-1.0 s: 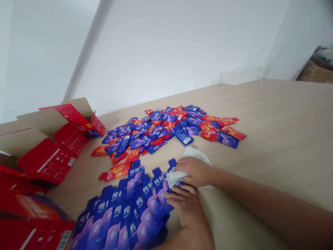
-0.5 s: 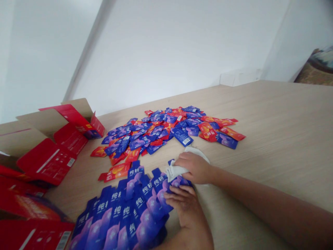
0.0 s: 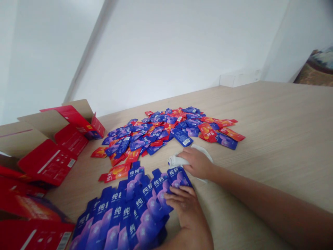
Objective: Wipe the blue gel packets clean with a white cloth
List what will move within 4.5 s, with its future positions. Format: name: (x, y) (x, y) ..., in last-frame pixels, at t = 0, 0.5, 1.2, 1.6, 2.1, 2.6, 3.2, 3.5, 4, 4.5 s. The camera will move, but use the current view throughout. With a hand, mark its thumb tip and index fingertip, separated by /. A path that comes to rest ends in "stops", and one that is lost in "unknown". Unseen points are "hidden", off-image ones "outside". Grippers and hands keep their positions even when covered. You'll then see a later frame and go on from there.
white cloth: (178, 161) (177, 164) (178, 164) (176, 169) (174, 177) (174, 179) (177, 162) (175, 163) (177, 158) (176, 159)
left hand: (182, 199)/(178, 189) (182, 200)/(179, 189) (182, 200)/(179, 190) (182, 200)/(180, 189) (182, 199)/(179, 189) (182, 199)/(178, 189) (178, 192)/(175, 187) (177, 193)/(175, 184) (176, 192)/(173, 182) (176, 192)/(173, 181)
right hand: (183, 166)/(178, 160) (183, 168)/(179, 164) (182, 168)/(178, 163) (182, 173)/(178, 169) (181, 179)/(175, 175) (181, 179)/(174, 173) (183, 166)/(179, 161) (181, 166)/(177, 162) (182, 163)/(177, 157) (181, 165)/(176, 157)

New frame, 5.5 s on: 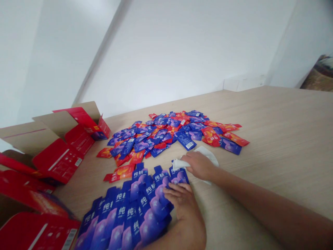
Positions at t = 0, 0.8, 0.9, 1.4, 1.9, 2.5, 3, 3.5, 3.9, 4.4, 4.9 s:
white cloth: (180, 165) (176, 176) (177, 169) (176, 173) (176, 175) (176, 174) (175, 177) (173, 179) (173, 170) (174, 166) (175, 171)
right hand: (186, 168)/(181, 162) (182, 178)/(176, 173) (183, 173)/(178, 168) (182, 176)/(177, 171) (181, 178)/(176, 172) (183, 177)/(178, 171) (181, 180)/(176, 174) (180, 181)/(175, 175) (181, 174)/(175, 168) (181, 172)/(176, 165) (182, 175)/(176, 169)

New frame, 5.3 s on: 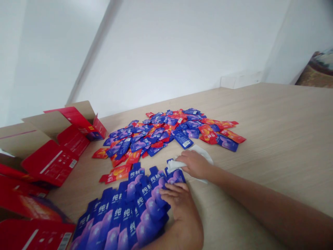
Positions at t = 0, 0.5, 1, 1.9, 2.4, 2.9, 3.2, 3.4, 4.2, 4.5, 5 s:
white cloth: (176, 165) (176, 165) (174, 168) (171, 179) (171, 178) (170, 178) (174, 166) (171, 176) (176, 167) (173, 172) (173, 171)
right hand: (181, 168)/(177, 163) (181, 168)/(178, 163) (180, 172)/(176, 167) (178, 178)/(172, 172) (178, 178)/(172, 173) (178, 177)/(171, 171) (180, 170)/(174, 163) (178, 177)/(172, 171) (181, 170)/(176, 164) (179, 175)/(174, 170) (179, 174)/(176, 169)

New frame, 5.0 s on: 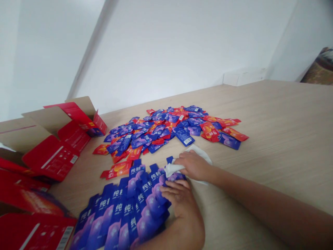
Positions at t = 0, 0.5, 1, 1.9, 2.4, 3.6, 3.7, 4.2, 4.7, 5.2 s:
white cloth: (174, 169) (173, 171) (173, 172) (172, 171) (173, 170) (171, 177) (174, 170) (173, 171) (173, 172) (172, 175)
right hand: (180, 172)/(176, 167) (180, 173)/(175, 168) (180, 174)/(175, 169) (179, 174)/(174, 168) (181, 173)/(177, 168) (178, 178)/(174, 175) (180, 172)/(176, 169) stops

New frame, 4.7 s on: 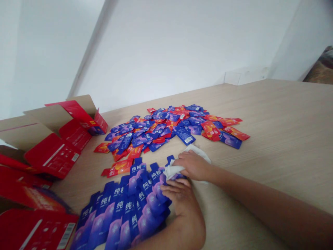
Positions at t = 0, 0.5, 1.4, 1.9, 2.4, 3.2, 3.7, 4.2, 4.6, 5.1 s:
white cloth: (173, 171) (173, 174) (175, 162) (176, 162) (176, 162) (175, 166) (173, 169) (172, 173) (171, 175) (170, 177)
right hand: (180, 172)/(175, 167) (179, 173)/(174, 169) (179, 166)/(175, 162) (181, 166)/(177, 161) (181, 166)/(176, 160) (180, 170)/(176, 164) (179, 172)/(175, 166) (179, 174)/(175, 170) stops

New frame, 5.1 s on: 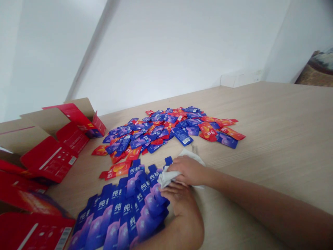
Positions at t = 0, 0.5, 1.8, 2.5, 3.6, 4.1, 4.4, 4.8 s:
white cloth: (168, 177) (169, 175) (175, 161) (170, 169) (169, 175) (168, 174) (169, 169) (170, 169)
right hand: (175, 175)/(171, 171) (174, 175)/(170, 170) (180, 164)/(175, 159) (176, 172)/(170, 165) (176, 175)/(171, 169) (175, 177)/(170, 170) (175, 173)/(171, 165) (176, 174)/(171, 167)

